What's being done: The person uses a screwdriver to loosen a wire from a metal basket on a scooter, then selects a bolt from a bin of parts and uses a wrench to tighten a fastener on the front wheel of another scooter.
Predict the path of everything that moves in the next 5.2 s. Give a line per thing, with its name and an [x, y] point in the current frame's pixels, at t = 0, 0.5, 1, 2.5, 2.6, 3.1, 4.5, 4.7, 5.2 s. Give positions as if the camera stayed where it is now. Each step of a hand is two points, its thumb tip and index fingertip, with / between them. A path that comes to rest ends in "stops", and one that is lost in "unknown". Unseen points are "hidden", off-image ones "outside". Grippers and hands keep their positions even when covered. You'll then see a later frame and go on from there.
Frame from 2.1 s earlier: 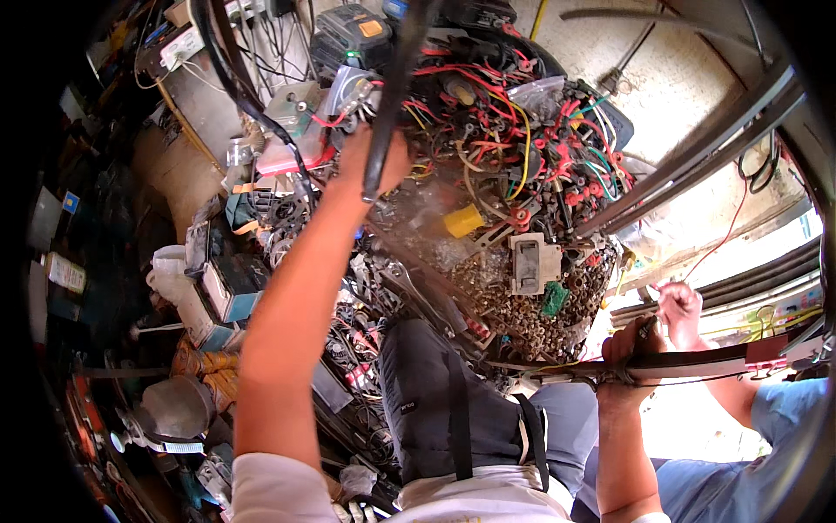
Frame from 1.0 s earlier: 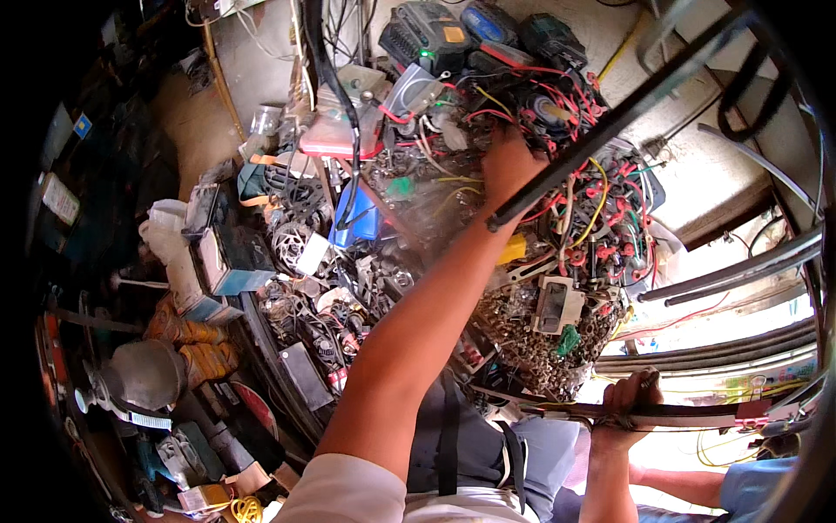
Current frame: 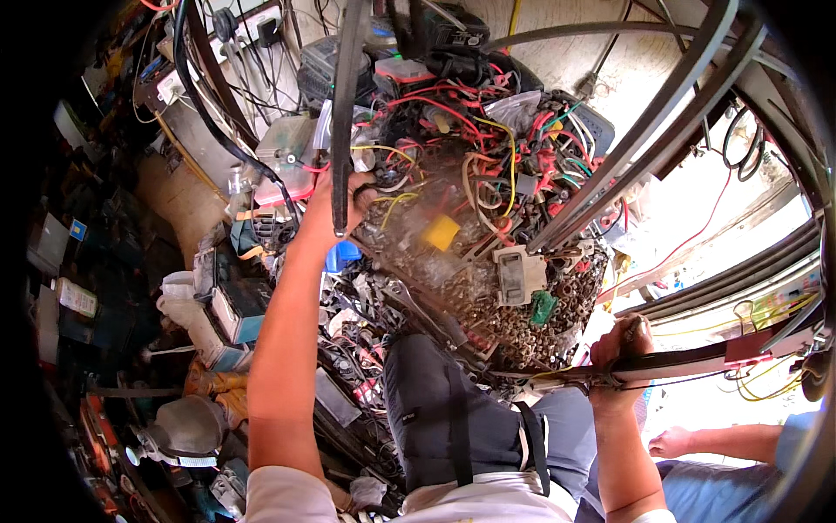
left hand: [371, 193]/[369, 176] [380, 179]/[367, 155] [358, 165]/[360, 140] [384, 166]/[367, 159] [379, 155]/[359, 157] [391, 144]/[370, 139] [414, 148]/[377, 144] [422, 148]/[387, 145] [432, 161]/[401, 144]

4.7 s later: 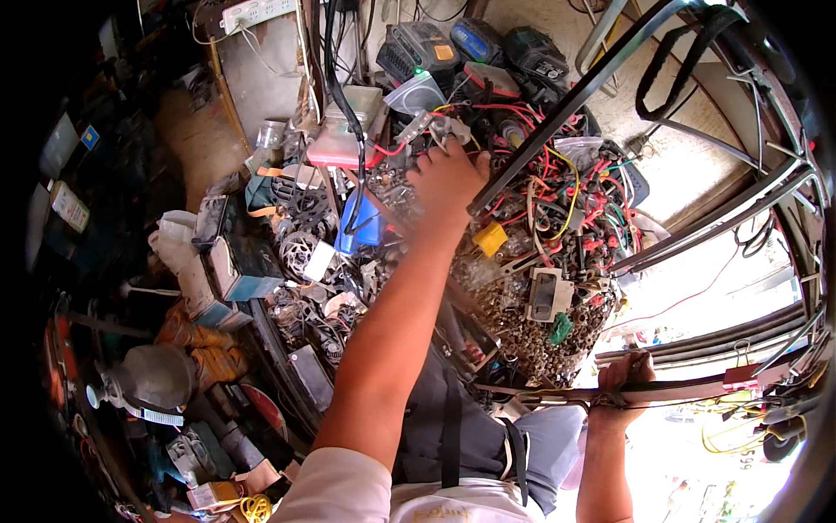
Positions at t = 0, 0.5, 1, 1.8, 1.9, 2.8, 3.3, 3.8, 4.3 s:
small metal bolt: hidden hidden hidden hidden hidden [594, 520] outside outside hidden
left hand: [485, 158]/[451, 144] [491, 173]/[467, 147] [494, 239]/[493, 205] [454, 353]/[441, 331] [460, 355]/[446, 331] [611, 521]/[586, 513] outside outside unknown
right hand: [653, 361]/[637, 358] [653, 358]/[638, 362] [649, 357]/[635, 366] [643, 349]/[631, 355] [634, 349]/[628, 355] [619, 429]/[615, 420] [652, 517]/outside outside outside

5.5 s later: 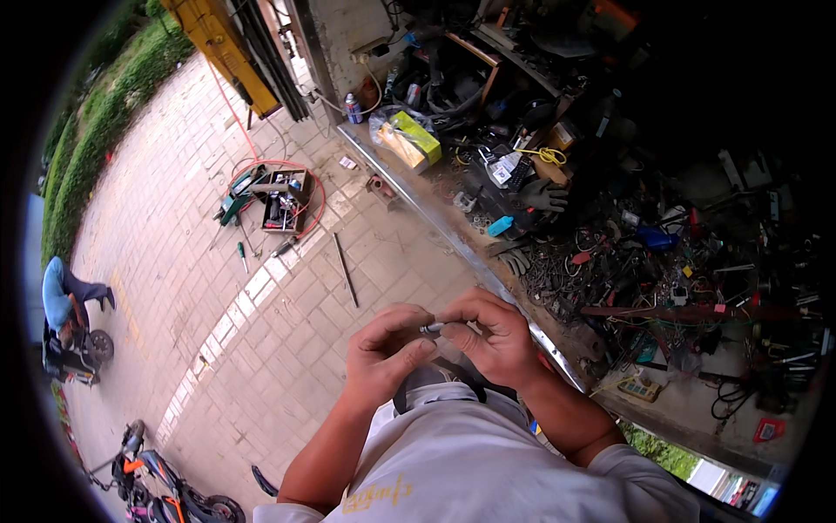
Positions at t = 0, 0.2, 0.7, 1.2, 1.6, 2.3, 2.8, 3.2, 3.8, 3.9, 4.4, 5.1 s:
small metal bolt: [432, 328] [444, 303] [523, 248] [524, 263] [525, 271] hidden hidden hidden hidden hidden hidden hidden
left hand: [432, 345]/[428, 321] [426, 314]/[425, 302] [502, 241]/[504, 237] [579, 253]/[578, 247] [523, 270]/[524, 265] [412, 358]/[410, 353] [355, 380]/[347, 376] [380, 351]/[373, 350] [382, 347]/[374, 346] [381, 344]/[374, 344] [376, 345]/[368, 344] [402, 331]/[393, 331]
right hand: [449, 331]/[447, 318] [455, 303]/[456, 293] [539, 256]/[539, 251] [664, 251]/[657, 251] [586, 334]/[586, 340] [551, 322]/[552, 328] [566, 289]/[569, 292] [564, 292]/[563, 290] [552, 263]/[557, 260] [551, 265]/[558, 259] [558, 294]/[565, 300] [551, 282]/[558, 283]

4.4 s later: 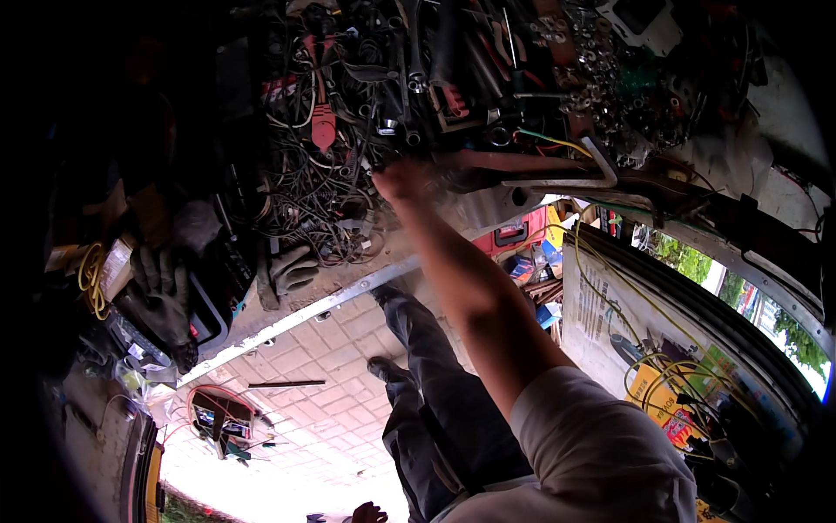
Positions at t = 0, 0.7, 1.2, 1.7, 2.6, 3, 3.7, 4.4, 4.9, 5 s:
small metal bolt: hidden hidden hidden hidden [426, 488] [469, 485] [459, 520] outside hidden hidden
left hand: [373, 510]/[370, 504] [364, 501]/[361, 495] [362, 501]/[360, 495] [360, 495]/[358, 489] [429, 487]/[427, 483] [467, 487]/[463, 482] [446, 513]/[445, 507] outside outside [501, 520]/[507, 516]
right hand: [377, 179]/[396, 159] [344, 215]/[352, 193] [367, 196]/[377, 166] [362, 235]/[361, 203] [398, 345]/[390, 325] [331, 463]/[320, 451] outside outside/[340, 522] outside outside

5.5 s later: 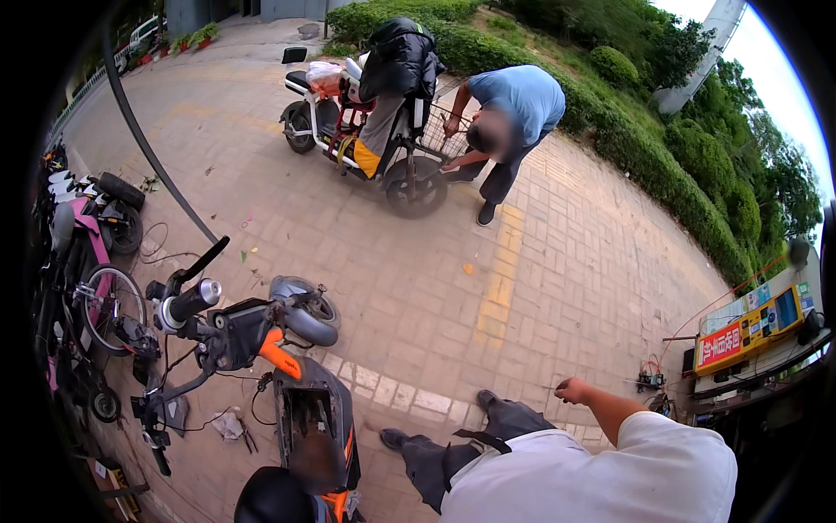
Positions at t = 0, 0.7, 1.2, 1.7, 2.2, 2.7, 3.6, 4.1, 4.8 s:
small silver wrench: [381, 489] [553, 325] [624, 247] [658, 331] [721, 222] [745, 217] [720, 309] [748, 301] [741, 329]
left hand: outside [530, 345]/[520, 348] [581, 248]/[575, 253] [614, 209]/[611, 211] [624, 213]/[622, 213] [696, 226]/[694, 226] [723, 254]/[721, 254] [724, 271]/[723, 271] [743, 300]/[742, 300]
right hand: [556, 395]/[557, 395] [564, 331]/[561, 313] [624, 264]/[623, 264] [647, 346]/[645, 348] [719, 231]/[719, 234] [746, 228]/[746, 227] [716, 307]/[714, 308] [744, 302]/[744, 303] [738, 329]/[738, 328]

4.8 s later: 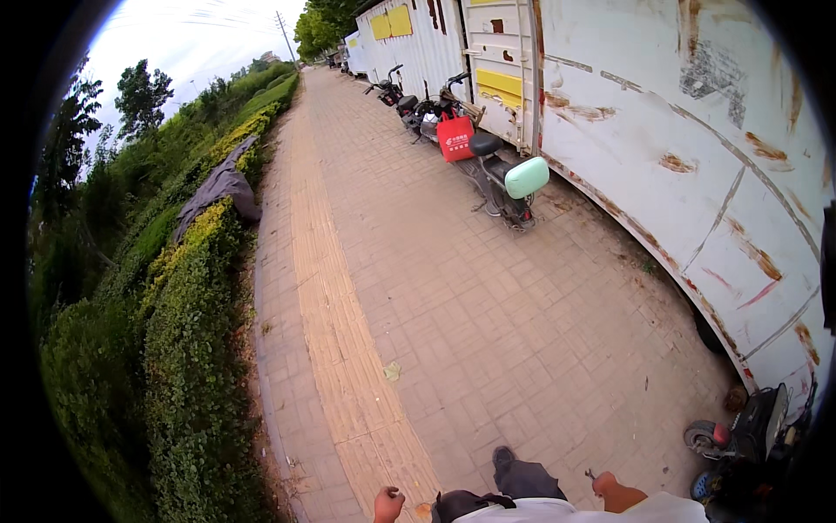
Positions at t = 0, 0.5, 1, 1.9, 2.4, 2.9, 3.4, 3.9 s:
small silver wrench: [592, 477] [428, 264] [361, 187] [329, 122] [323, 110] [319, 101] [314, 95] [311, 90]
left hand: [397, 497]/[393, 496] [341, 336]/[342, 336] [308, 218]/[309, 223] [301, 153]/[301, 157] [303, 134]/[303, 136] [296, 131]/[296, 133] [304, 97]/[304, 99] [292, 117]/[293, 118]
right hand: [589, 484]/[591, 489] [431, 264]/[437, 267] [362, 187]/[365, 190] [330, 122]/[331, 123] [347, 119]/[348, 120] [319, 101]/[319, 103] [333, 104]/[333, 105] [311, 89]/[311, 90]

